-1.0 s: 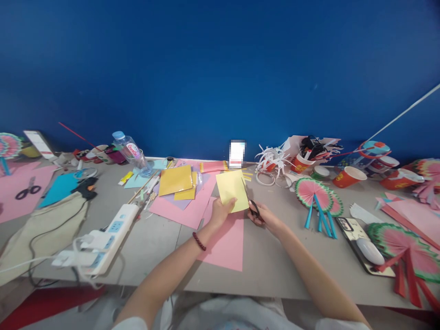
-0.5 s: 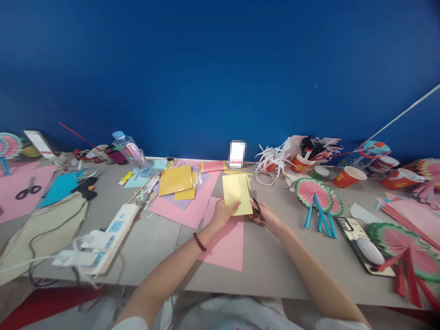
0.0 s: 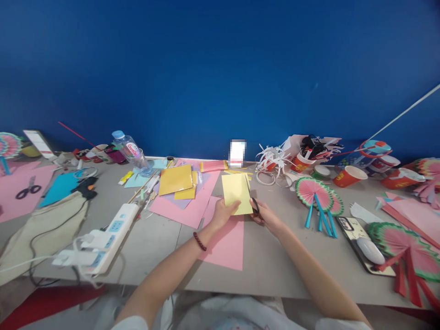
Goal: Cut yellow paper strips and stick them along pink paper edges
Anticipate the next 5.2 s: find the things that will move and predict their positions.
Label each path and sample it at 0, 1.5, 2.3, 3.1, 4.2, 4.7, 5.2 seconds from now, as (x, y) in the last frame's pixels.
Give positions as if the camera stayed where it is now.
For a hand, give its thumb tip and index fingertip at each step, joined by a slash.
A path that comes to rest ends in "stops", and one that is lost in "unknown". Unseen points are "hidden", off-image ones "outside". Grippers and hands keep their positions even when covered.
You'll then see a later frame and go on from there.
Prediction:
pale yellow paper sheet: (236, 194) (239, 196) (238, 195) (229, 188) (219, 184) stops
left hand: (242, 201)/(240, 197) (245, 204)/(243, 201) (243, 203)/(241, 200) (235, 196)/(231, 202) (226, 189)/(220, 199) stops
right hand: (250, 199)/(250, 207) (251, 198)/(252, 205) (253, 196)/(254, 204) (247, 202)/(251, 204) (242, 208)/(246, 214) stops

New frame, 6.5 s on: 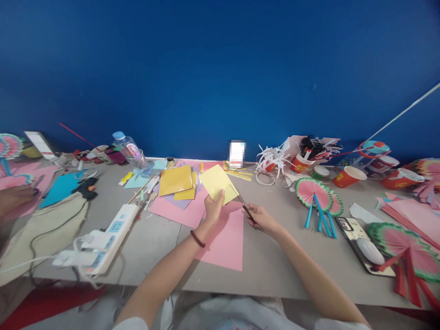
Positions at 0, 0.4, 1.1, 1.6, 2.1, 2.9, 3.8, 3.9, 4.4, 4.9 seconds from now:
pale yellow paper sheet: (219, 185) (220, 186) (225, 189) (225, 189) (225, 189) (230, 191) (234, 194) stops
left hand: (225, 190)/(220, 201) (228, 191)/(222, 201) (232, 195)/(229, 202) (233, 195)/(226, 203) (232, 195)/(226, 204) (237, 199)/(236, 198) (240, 201)/(239, 200) stops

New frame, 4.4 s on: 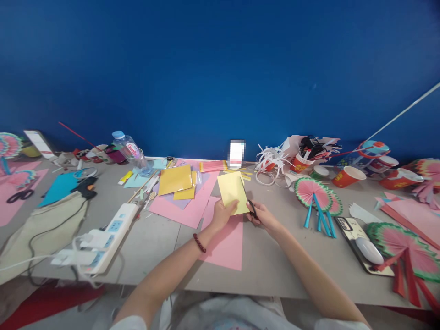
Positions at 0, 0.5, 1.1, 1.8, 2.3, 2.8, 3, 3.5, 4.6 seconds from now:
pale yellow paper sheet: (233, 193) (233, 194) (237, 196) (237, 195) (237, 195) (225, 189) (220, 184) (204, 193) (188, 190)
black-handled scissors: (250, 205) (250, 205) (253, 204) (252, 203) (251, 200) (249, 199) (244, 202) (242, 203) (240, 203)
left hand: (239, 201)/(238, 200) (239, 201)/(238, 200) (244, 203)/(242, 201) (243, 204)/(242, 202) (242, 202)/(242, 201) (231, 195)/(228, 199) (226, 193)/(221, 198) (202, 196)/(197, 199) (181, 194)/(179, 195)
right hand: (246, 202)/(248, 210) (247, 203)/(249, 209) (250, 200)/(249, 208) (249, 199)/(251, 207) (246, 202)/(252, 205) (243, 204)/(251, 208) (242, 208)/(247, 211) stops

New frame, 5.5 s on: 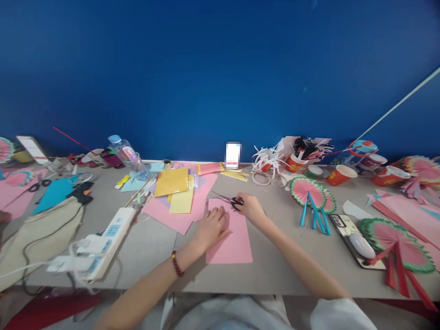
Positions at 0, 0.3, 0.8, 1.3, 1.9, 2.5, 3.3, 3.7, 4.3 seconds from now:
pink paper sheet: (229, 231) (231, 231) (216, 209) (222, 224) (222, 216) (221, 230) stops
thin yellow paper strip: hidden hidden hidden hidden (200, 160) (249, 173) (238, 175) stops
left hand: (230, 230)/(228, 214) (229, 226)/(228, 217) (193, 163)/(195, 164) (192, 165)/(193, 166) (191, 159)/(194, 159) (242, 171)/(243, 173) (229, 178)/(232, 180) (235, 182)/(248, 179) (231, 185)/(232, 184)
right hand: (236, 205)/(237, 205) (232, 201)/(232, 201) (230, 201)/(223, 200) (224, 224)/(222, 208) stops

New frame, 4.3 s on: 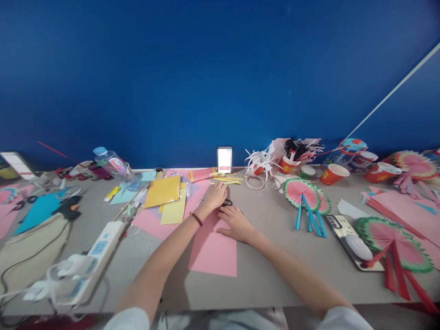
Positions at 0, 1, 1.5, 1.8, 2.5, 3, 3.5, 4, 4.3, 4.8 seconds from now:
black-handled scissors: (224, 203) (224, 203) (218, 205) (218, 205) (220, 209) (217, 229) (217, 231) (216, 236) stops
pink paper sheet: (214, 240) (214, 240) (221, 239) (223, 238) (222, 230) (221, 230) (220, 234) (216, 237) stops
white tape roll: (255, 182) (255, 182) (255, 182) (255, 182) (255, 182) (255, 182) (256, 182) (233, 197) (220, 206) (225, 211)
left hand: (225, 191)/(226, 190) (215, 192)/(219, 191) (219, 261)/(224, 235) (223, 258)/(224, 234) (218, 253)/(218, 227) (219, 255)/(221, 228) (223, 258)/(220, 229) (222, 220)/(223, 212) (224, 220)/(222, 208) (225, 226)/(226, 210)
right hand: (217, 231)/(217, 217) (218, 230)/(217, 218) (231, 210)/(222, 208) (228, 213)/(221, 206) (225, 222)/(222, 213) (221, 262)/(216, 242) (261, 191)/(255, 185) (238, 205)/(236, 203) (225, 219)/(222, 212) (229, 222)/(225, 218)

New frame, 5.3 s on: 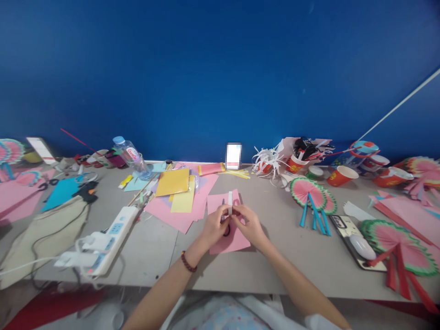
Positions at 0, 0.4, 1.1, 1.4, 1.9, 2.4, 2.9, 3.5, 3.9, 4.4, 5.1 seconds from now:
black-handled scissors: (224, 225) (224, 225) (224, 225) (224, 225) (224, 225) (224, 225) (226, 210) (233, 199) stops
pink paper sheet: (228, 223) (228, 223) (228, 223) (228, 223) (228, 223) (228, 223) (230, 218) (233, 205) stops
white tape roll: (230, 203) (228, 201) (233, 202) (232, 201) (235, 215) (238, 205) (251, 198) (256, 190) (242, 208) (235, 212) (226, 216)
left hand: (230, 216)/(231, 208) (230, 215)/(225, 206) (224, 213)/(224, 207) (221, 208)/(226, 201) (225, 213)/(230, 212) (226, 216)/(228, 204) (236, 230)/(233, 217) (232, 216)/(243, 213) (228, 234)/(232, 231) (217, 237)/(222, 231) (214, 241)/(221, 232)
right hand: (234, 215)/(229, 210) (237, 217)/(232, 209) (236, 216)/(232, 218) (236, 216)/(231, 219) (232, 215)/(232, 208) (241, 210)/(240, 212) (252, 201)/(252, 197) (254, 196)/(253, 188) (240, 206)/(236, 200) (229, 219)/(228, 219) (224, 222)/(221, 220)

